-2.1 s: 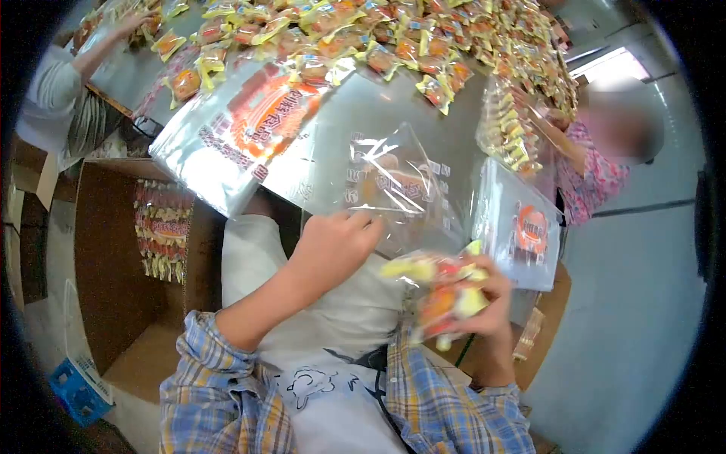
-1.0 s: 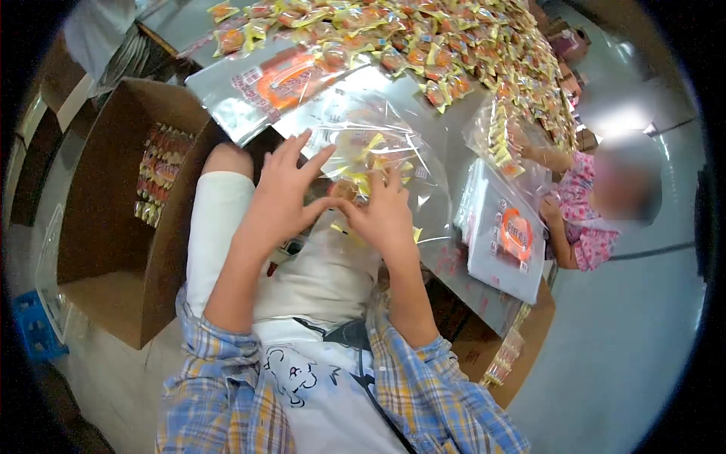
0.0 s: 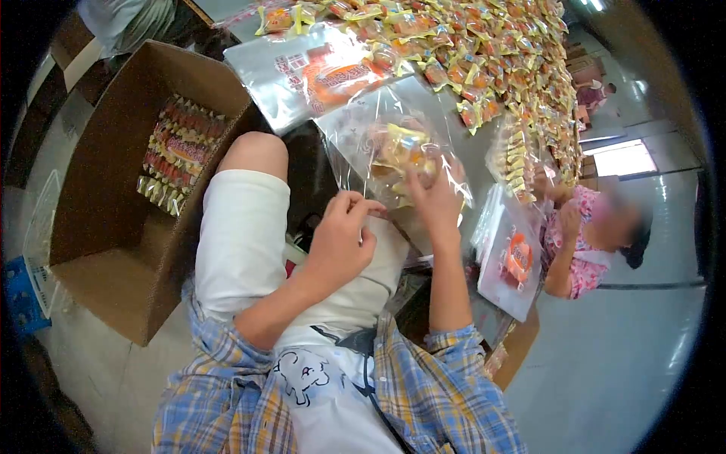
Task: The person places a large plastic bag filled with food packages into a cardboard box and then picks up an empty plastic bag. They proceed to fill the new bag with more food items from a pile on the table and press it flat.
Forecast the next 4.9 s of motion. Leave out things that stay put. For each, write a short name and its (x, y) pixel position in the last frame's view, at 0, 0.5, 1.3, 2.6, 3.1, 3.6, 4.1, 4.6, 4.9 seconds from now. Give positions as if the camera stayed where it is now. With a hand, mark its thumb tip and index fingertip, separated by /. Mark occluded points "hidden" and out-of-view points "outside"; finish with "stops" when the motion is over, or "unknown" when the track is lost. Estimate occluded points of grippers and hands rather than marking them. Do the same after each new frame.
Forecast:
clear printed plastic bag: (391, 159) (381, 156) (386, 150) (385, 139) (393, 143) stops
yellow-edged wrapped pastry: (399, 153) (377, 145) (350, 139) (328, 108) (347, 135) (330, 145) stops
left hand: (368, 229)/(376, 210) (377, 238)/(385, 230) (365, 225)/(358, 203) (339, 145)/(315, 134) (340, 146)/(327, 139) (352, 158)/(316, 131) (357, 160)/(326, 147) (356, 157)/(323, 141) (336, 150)/(312, 137)
right hand: (407, 170)/(435, 148) (405, 162)/(404, 138) (364, 159)/(374, 135) (344, 136)/(341, 100) (355, 158)/(364, 127) (338, 163)/(342, 122) (351, 121)/(363, 91) (345, 131)/(330, 109) (350, 138)/(336, 115)

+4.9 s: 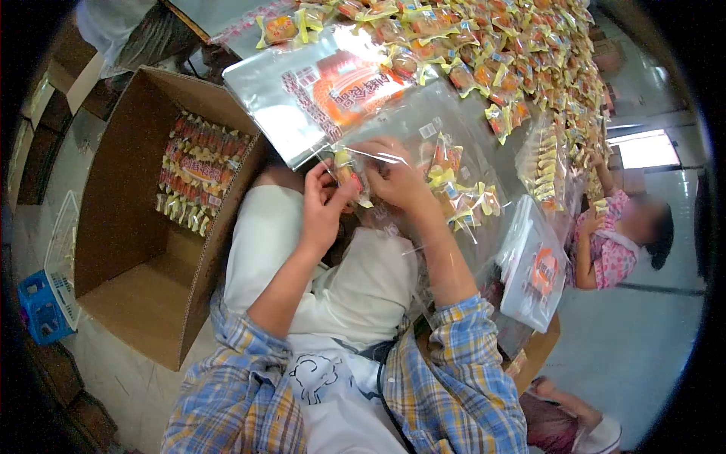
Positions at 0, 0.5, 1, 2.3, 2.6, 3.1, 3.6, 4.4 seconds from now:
clear printed plastic bag: (414, 170) (416, 172) (416, 170) (422, 175) (422, 174) (424, 169) (430, 171) (432, 173)
yellow-edged wrapped pastry: (351, 179) (349, 173) (341, 172) (361, 163) stops
yellow-edged wrapped pastry: hidden hidden (409, 167) (390, 154) stops
yellow-edged wrapped pastry: (447, 157) (447, 157) (447, 157) (447, 157) (447, 157) (460, 154) (400, 148) (399, 146)
left hand: (355, 184)/(329, 164) (365, 187)/(359, 179) (351, 176)/(328, 162) (363, 170)/(341, 150) (357, 189)/(341, 159) (355, 198)/(351, 182) (372, 203)/(371, 168) (371, 200)/(367, 166)
right hand: (370, 167)/(353, 143) (365, 190)/(360, 152) (373, 192)/(366, 159) (387, 183)/(402, 160) (389, 186)/(405, 159) (436, 174)/(451, 152) (418, 173)/(440, 151) (395, 182)/(409, 155)

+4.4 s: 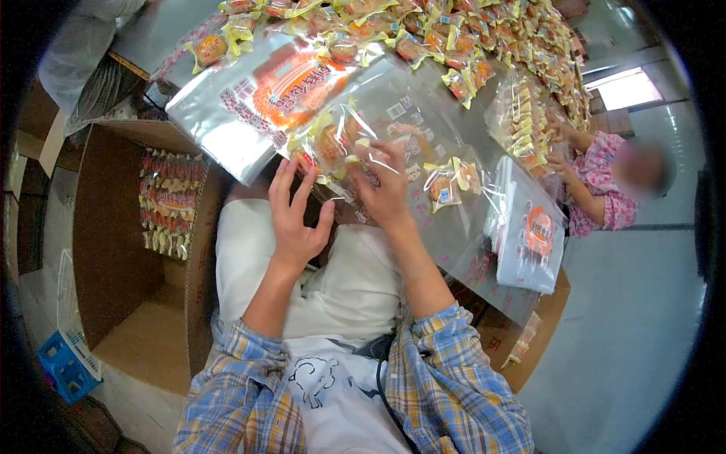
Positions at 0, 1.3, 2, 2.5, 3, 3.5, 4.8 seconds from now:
yellow-edged wrapped pastry: (306, 161) (304, 164) (304, 164) (303, 163) (307, 162) (304, 163) (288, 155)
yellow-edged wrapped pastry: (335, 140) (357, 126) (379, 128) (379, 128) (379, 128) (379, 128) (364, 114)
yellow-edged wrapped pastry: (441, 187) (441, 187) (431, 175) (355, 139) (355, 140) (345, 135) (343, 131)
left hand: (327, 200)/(313, 167) (321, 200)/(300, 167) (296, 188)/(292, 179) (300, 190)/(289, 167) (309, 195)/(291, 162) (309, 192)/(284, 159) (299, 181)/(272, 154)
right hand: (353, 174)/(359, 143) (362, 159)/(376, 129) (431, 194)/(445, 177) (367, 170)/(377, 138) (383, 152)/(398, 130) (356, 155)/(365, 125) (330, 161)/(348, 132)

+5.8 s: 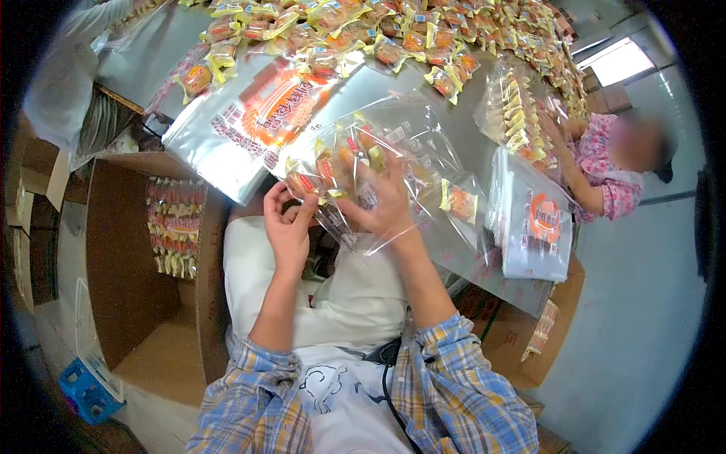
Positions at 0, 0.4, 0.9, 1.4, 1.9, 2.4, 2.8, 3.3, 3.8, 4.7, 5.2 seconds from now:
yellow-edged wrapped pastry: (459, 202) (459, 202) (456, 193) (413, 149) (398, 136) (397, 138) (411, 133) (385, 133) (364, 139) (374, 133) (387, 138)
left hand: (310, 195)/(287, 182) (294, 193)/(281, 178) (284, 199)/(279, 185) (284, 200)/(286, 190) (293, 201)/(289, 191) (299, 201)/(286, 185) (297, 201)/(284, 185) (295, 200)/(282, 183) (291, 201)/(275, 183) (289, 202)/(282, 186) (283, 202)/(282, 194)
right hand: (345, 197)/(354, 160) (343, 185)/(351, 151) (420, 192)/(440, 169) (405, 169)/(417, 146) (390, 161)/(410, 146) (397, 158)/(426, 140) (397, 147)/(419, 126) (370, 166)/(384, 126) (377, 163)/(385, 130) (365, 167)/(374, 132) (414, 215)/(419, 200)

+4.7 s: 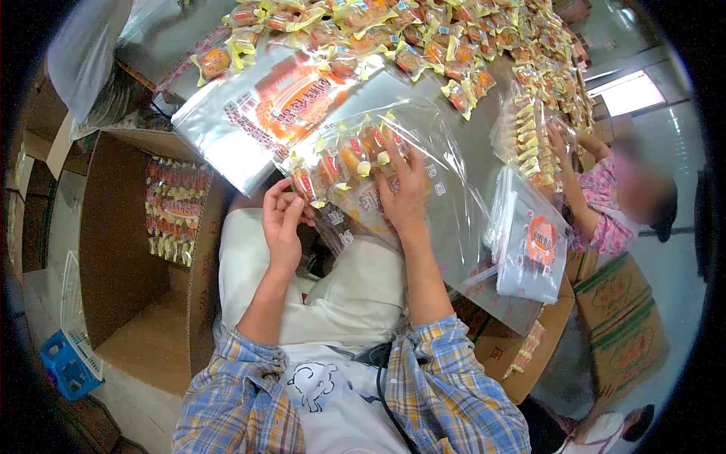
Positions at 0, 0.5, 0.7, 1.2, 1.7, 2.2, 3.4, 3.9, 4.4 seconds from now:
clear printed plastic bag: (388, 182) (379, 185) (379, 185) (379, 185) (379, 185) (379, 185) (347, 167) (359, 175) (354, 179)
yellow-edged wrapped pastry: (304, 184) (308, 188) (308, 188) (308, 188) (308, 188) (308, 188) (305, 191) (303, 194) (302, 199)
yellow-edged wrapped pastry: (329, 168) (329, 168) (329, 168) (329, 168) (329, 168) (329, 168) (331, 177) (328, 181) (327, 188)
yellow-edged wrapped pastry: (365, 145) (365, 145) (365, 145) (365, 145) (365, 145) (365, 145) hidden (376, 156) (375, 161)
yellow-edged wrapped pastry: (351, 158) (351, 158) (351, 158) (351, 158) (351, 158) (351, 158) (355, 164) (354, 170) (351, 179)
yellow-edged wrapped pastry: (388, 140) (400, 146) (400, 146) (400, 146) (400, 146) (400, 146) hidden (392, 155) (393, 159)
left hand: (296, 198)/(290, 181) (288, 197)/(288, 189) (290, 208)/(285, 201) (326, 244)/(318, 241) (327, 251)/(320, 253) (332, 249)/(326, 248) (338, 246)/(329, 229) (334, 243)/(330, 233) (336, 237)/(332, 231)
right hand: (375, 173)/(389, 139) (418, 225)/(425, 211) (466, 268)/(468, 267) (524, 211)/(543, 196) (336, 68)/(371, 31) (387, 34)/(398, 27) (374, 29)/(388, 0) (408, 51)/(420, 16) (400, 43)/(407, 9)

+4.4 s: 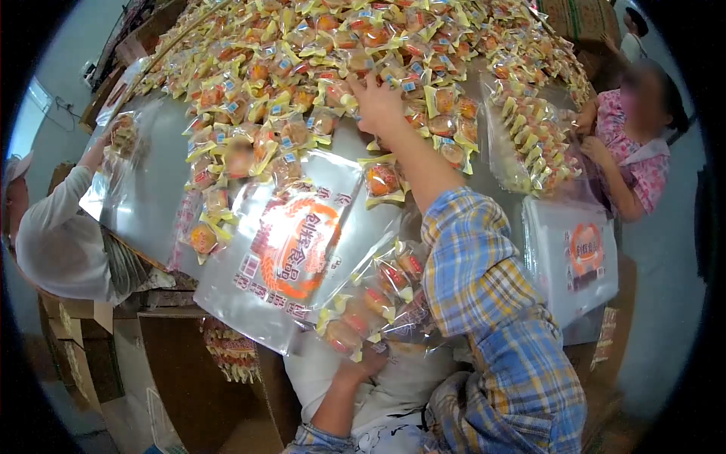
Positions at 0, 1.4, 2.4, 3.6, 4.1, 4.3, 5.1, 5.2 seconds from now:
clear printed plastic bag: (380, 304) (413, 293) (411, 341) (415, 342) (421, 341) (424, 339) (434, 303) (438, 301)
yellow-edged wrapped pastry: (340, 336) (331, 248) (338, 252) stops
yellow-edged wrapped pastry: (358, 319) (360, 246) (357, 275) hidden hidden hidden hidden hidden
yellow-edged wrapped pastry: (392, 279) (411, 242) (414, 272) hidden hidden hidden hidden hidden
yellow-edged wrapped pastry: (378, 302) (387, 246) (386, 275) hidden hidden hidden hidden hidden
yellow-edged wrapped pastry: (410, 264) (434, 238) (438, 270) hidden hidden hidden hidden hidden
bunch of wrapped pastries: (380, 113) (495, 402) (446, 395) (413, 333) (417, 317) (433, 303) (460, 272) (461, 276)
left hand: (385, 345)/(381, 337) (335, 279)/(304, 255) (373, 362)/(378, 323) (423, 355)/(375, 328) (414, 328)/(394, 303) (415, 314)/(417, 287) (441, 261)/(455, 236) (438, 258)/(455, 237)
right hand: (366, 122)/(352, 78) (473, 416)/(494, 394) (442, 395)/(445, 398) (426, 323)/(434, 293) (420, 336)/(421, 293) (425, 325)/(443, 283) (443, 293)/(475, 249) (441, 298)/(472, 248)

